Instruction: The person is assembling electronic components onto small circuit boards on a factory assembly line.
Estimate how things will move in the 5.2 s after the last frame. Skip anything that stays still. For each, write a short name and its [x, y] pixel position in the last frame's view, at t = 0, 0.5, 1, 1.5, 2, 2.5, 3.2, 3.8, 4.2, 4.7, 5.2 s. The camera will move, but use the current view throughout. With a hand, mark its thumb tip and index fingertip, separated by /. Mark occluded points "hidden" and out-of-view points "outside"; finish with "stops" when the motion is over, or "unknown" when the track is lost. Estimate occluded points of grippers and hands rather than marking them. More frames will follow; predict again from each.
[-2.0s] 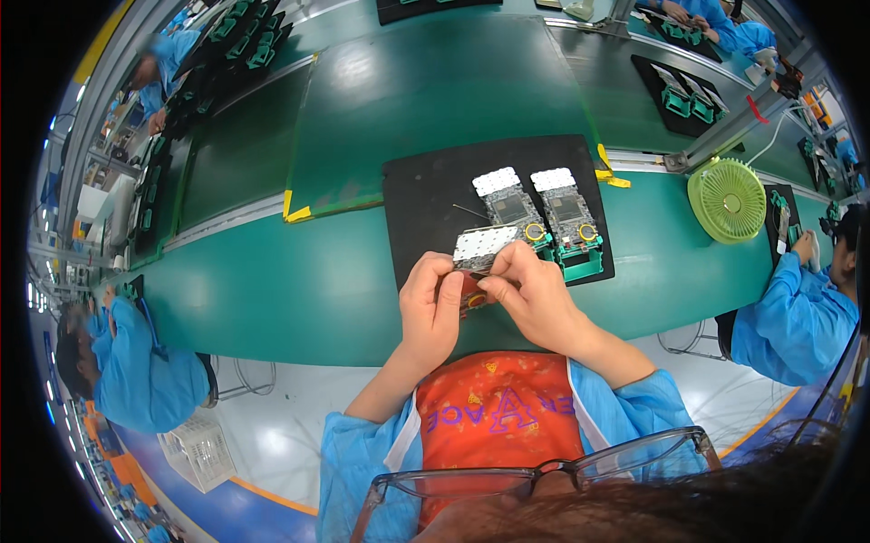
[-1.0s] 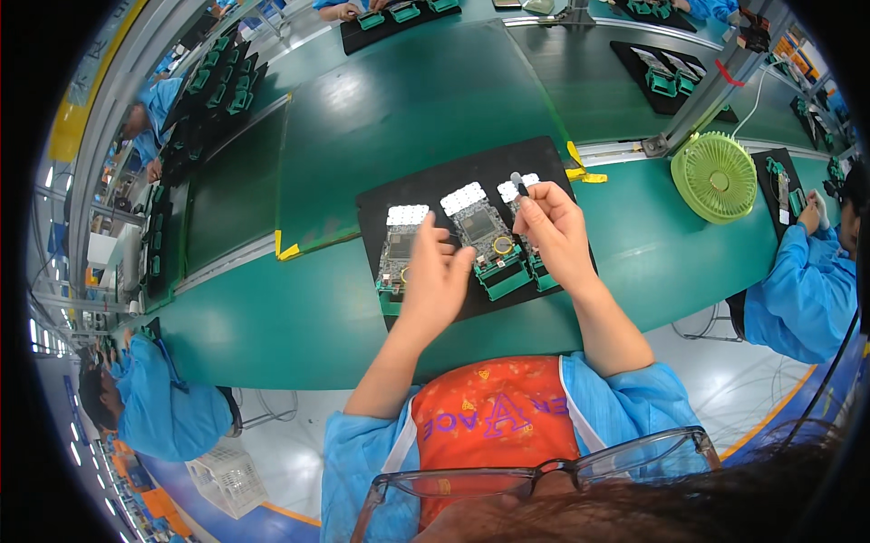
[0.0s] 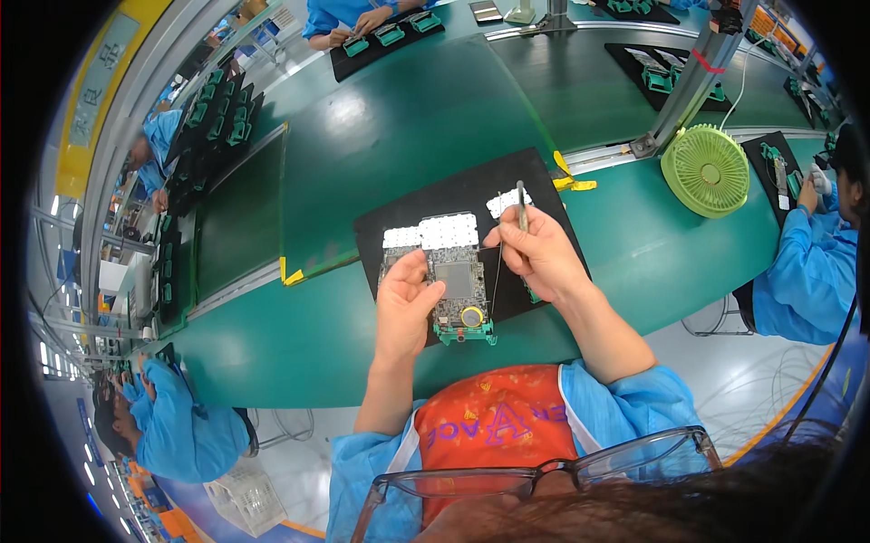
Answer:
metal tweezers: [522, 214] [495, 269] [497, 267] [490, 257] [498, 263] [532, 241] [567, 219] [568, 224] [595, 207] [573, 235] [566, 250]
circuit board with green bracket: [457, 276] [477, 275] [485, 269] [478, 269] [476, 271] [487, 272] [438, 266] stops
circuit board with green bracket: [521, 232] [521, 232] [521, 232] [521, 232] [521, 232] [521, 232] [519, 247] [545, 254] [542, 253] [551, 244] [567, 242]
left hand: [443, 287]/[432, 249] [457, 278]/[458, 266] [467, 281]/[469, 271] [454, 276]/[454, 270] [455, 274]/[455, 270] [472, 271]/[465, 278] [512, 262]/[468, 230] [521, 269]/[516, 242] [511, 262]/[511, 245] [517, 255]/[518, 245] [533, 263]/[536, 251]
right hand: [503, 226]/[502, 224] [477, 273]/[485, 273] [483, 273]/[489, 270] [483, 279]/[490, 254] [486, 274]/[499, 258] [497, 272]/[512, 264] [568, 231]/[570, 230] [553, 231]/[553, 231] [576, 208]/[570, 207] [551, 246]/[551, 246] [549, 256]/[552, 248]

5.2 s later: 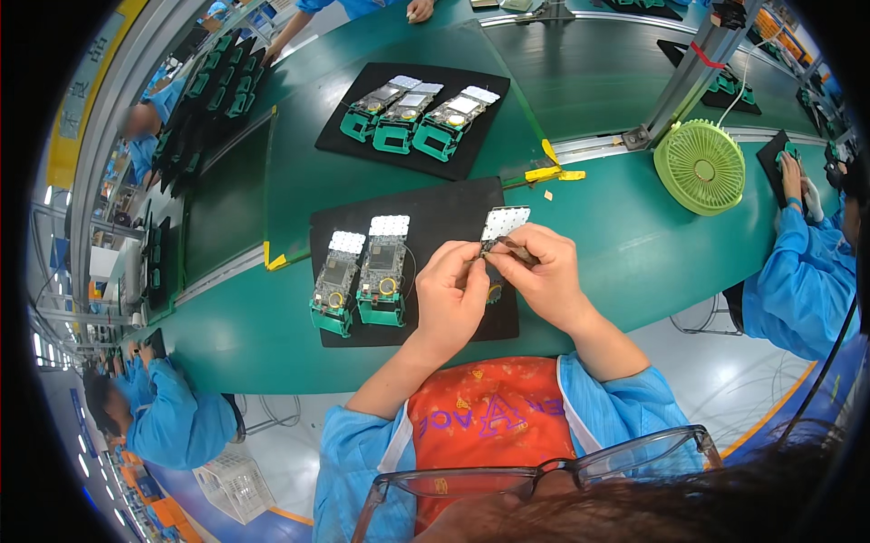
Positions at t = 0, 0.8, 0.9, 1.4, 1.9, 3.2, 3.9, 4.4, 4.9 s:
metal tweezers: [515, 251] [513, 257] [510, 255] hidden hidden [523, 214] [594, 168] [506, 202] [411, 244]
black foam tray: [413, 263] [413, 263] [413, 263] [413, 263] [413, 263] [408, 266] [527, 90] [543, 97] [536, 80]
black foam tray: [413, 119] [413, 119] [413, 119] [413, 119] [413, 119] [413, 119] [413, 119] [413, 119] [419, 140]
circuit board with green bracket: [495, 251] [498, 255] [498, 255] [487, 260] [495, 262] [542, 89] stops
left hand: [479, 264]/[483, 251] [481, 262]/[482, 253] [480, 262]/[481, 253] [467, 262]/[470, 256] [479, 261]/[475, 265] [285, 314]/[309, 297] [357, 321]/[375, 314] [375, 311]/[382, 301] [370, 303]/[377, 291]
right hand: [495, 258]/[500, 249] [496, 261]/[502, 256] [496, 261]/[502, 253] [495, 268]/[513, 258] [496, 268]/[511, 267] [511, 243]/[498, 204] [572, 158]/[589, 153] [526, 158]/[547, 143] [419, 255]/[412, 235]

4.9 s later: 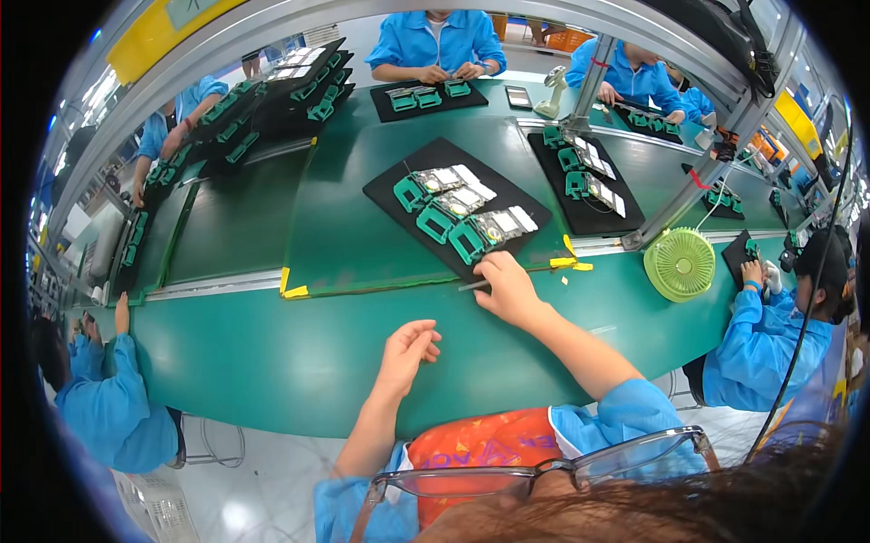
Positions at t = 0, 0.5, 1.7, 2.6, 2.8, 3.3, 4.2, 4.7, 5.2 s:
metal tweezers: [477, 285] [564, 322] [482, 244] [449, 297] [450, 297] [450, 297] [490, 288] [510, 283] [517, 288]
black foam tray: [458, 208] [452, 288] stops
circuit board with green bracket: [432, 183] [432, 183] [416, 332] [448, 313] [448, 312] [447, 310] [444, 315] [402, 286] [402, 286]
circuit board with green bracket: [455, 208] [455, 208] [455, 208] [455, 208] [455, 208] [455, 208] [455, 208] [455, 208] [465, 303]
left hand: [427, 335]/[433, 326] [386, 278]/[379, 264] [402, 315]/[399, 296] [423, 306]/[425, 297] [424, 304]/[425, 294] [421, 303]/[423, 297] [432, 305]/[426, 310] [445, 286]/[422, 258] [463, 291]/[455, 269]
right hand: [482, 297]/[482, 277] [558, 319]/[548, 308] [466, 260]/[469, 260] [435, 301]/[438, 297] [437, 303]/[439, 295] [449, 306]/[458, 292] [449, 316]/[464, 310] [500, 289]/[506, 287] [510, 292]/[515, 297]

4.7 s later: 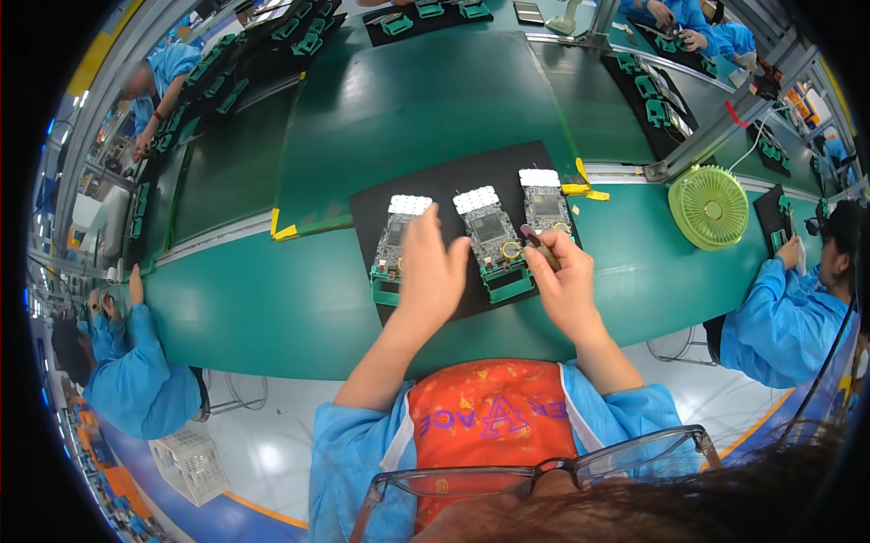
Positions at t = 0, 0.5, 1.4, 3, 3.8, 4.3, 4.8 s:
metal tweezers: [538, 246] [548, 249] [537, 268] hidden hidden [588, 229] [592, 239]
circuit board with green bracket: [493, 240] [490, 239] [498, 270] [504, 270] [522, 272] [491, 228] [491, 228]
circuit board with green bracket: [546, 213] [546, 213] [546, 213] [546, 213] [546, 213] [546, 213] [549, 239]
left hand: [458, 242]/[428, 207] [480, 249]/[471, 218] [477, 269]/[482, 261] [480, 264]/[482, 266] [504, 271]/[494, 278] [468, 213]/[447, 182] [536, 240]/[537, 221]
right hand: [525, 253]/[534, 251] [539, 254]/[545, 259] [510, 267]/[512, 264] [515, 278]/[533, 267] [522, 281]/[539, 281] [577, 233]/[585, 224] [582, 252]/[581, 249]

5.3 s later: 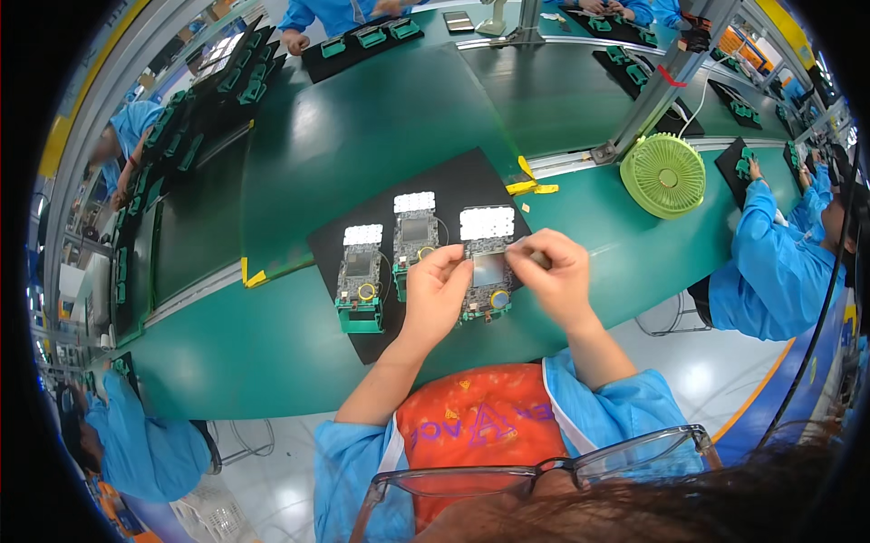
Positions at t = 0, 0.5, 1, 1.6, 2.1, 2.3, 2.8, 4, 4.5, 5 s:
metal tweezers: [537, 258] [500, 266] [504, 267] [497, 279] hidden hidden hidden hidden hidden [558, 180]
black foam tray: [423, 251] [423, 251] [423, 251] [423, 251] [423, 251] [423, 251] [423, 251] [452, 270] [472, 142] [539, 115]
circuit board with green bracket: [487, 262] [491, 266] [495, 264] [496, 266] [499, 267] [499, 267] [514, 262] [548, 99] stops
left hand: [470, 264]/[474, 254] [468, 265]/[475, 263] [469, 263]/[479, 262] [472, 259]/[479, 265] [474, 260]/[481, 269] [474, 259]/[480, 269] [497, 258]/[488, 269] [330, 313]/[329, 292] [315, 346]/[325, 307] [376, 332]/[377, 311]
right hand: [512, 257]/[513, 248] [493, 269]/[493, 258] [495, 270]/[496, 260] [494, 278]/[499, 262] [509, 273]/[522, 272] [508, 274]/[521, 272] [517, 271]/[528, 271] [553, 265]/[545, 235] [557, 229]/[575, 196] [536, 170]/[556, 163]

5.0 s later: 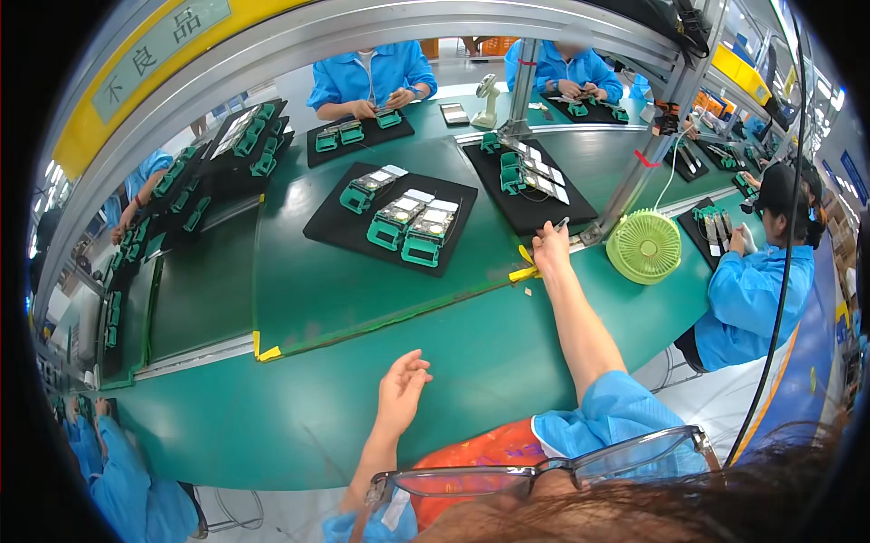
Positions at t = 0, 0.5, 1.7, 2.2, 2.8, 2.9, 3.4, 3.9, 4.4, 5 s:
metal tweezers: [559, 227] hidden [459, 344] [564, 306] [459, 260] [471, 243] [440, 305] [436, 301] [439, 304] [432, 313]
black foam tray: [391, 217] [387, 221] [402, 251] [421, 277] stops
circuit board with green bracket: [371, 186] [371, 186] [371, 186] [396, 312] [415, 355] [414, 366] [437, 353] [444, 353] stops
left hand: [418, 375]/[416, 355] [422, 370]/[419, 353] [361, 336]/[356, 321] [368, 268]/[347, 258] [383, 302]/[387, 283] [385, 314]/[388, 295] [398, 314]/[402, 307] [406, 317]/[411, 309] [410, 317]/[415, 310] [407, 311]/[412, 324]
right hand: [540, 220]/[554, 214] [430, 286]/[442, 262] [474, 334]/[470, 319] [573, 296]/[561, 286] [449, 265]/[446, 267] [452, 255]/[448, 256] [424, 308]/[425, 303] [425, 304]/[427, 304] [430, 308]/[429, 303] [428, 318]/[425, 306]

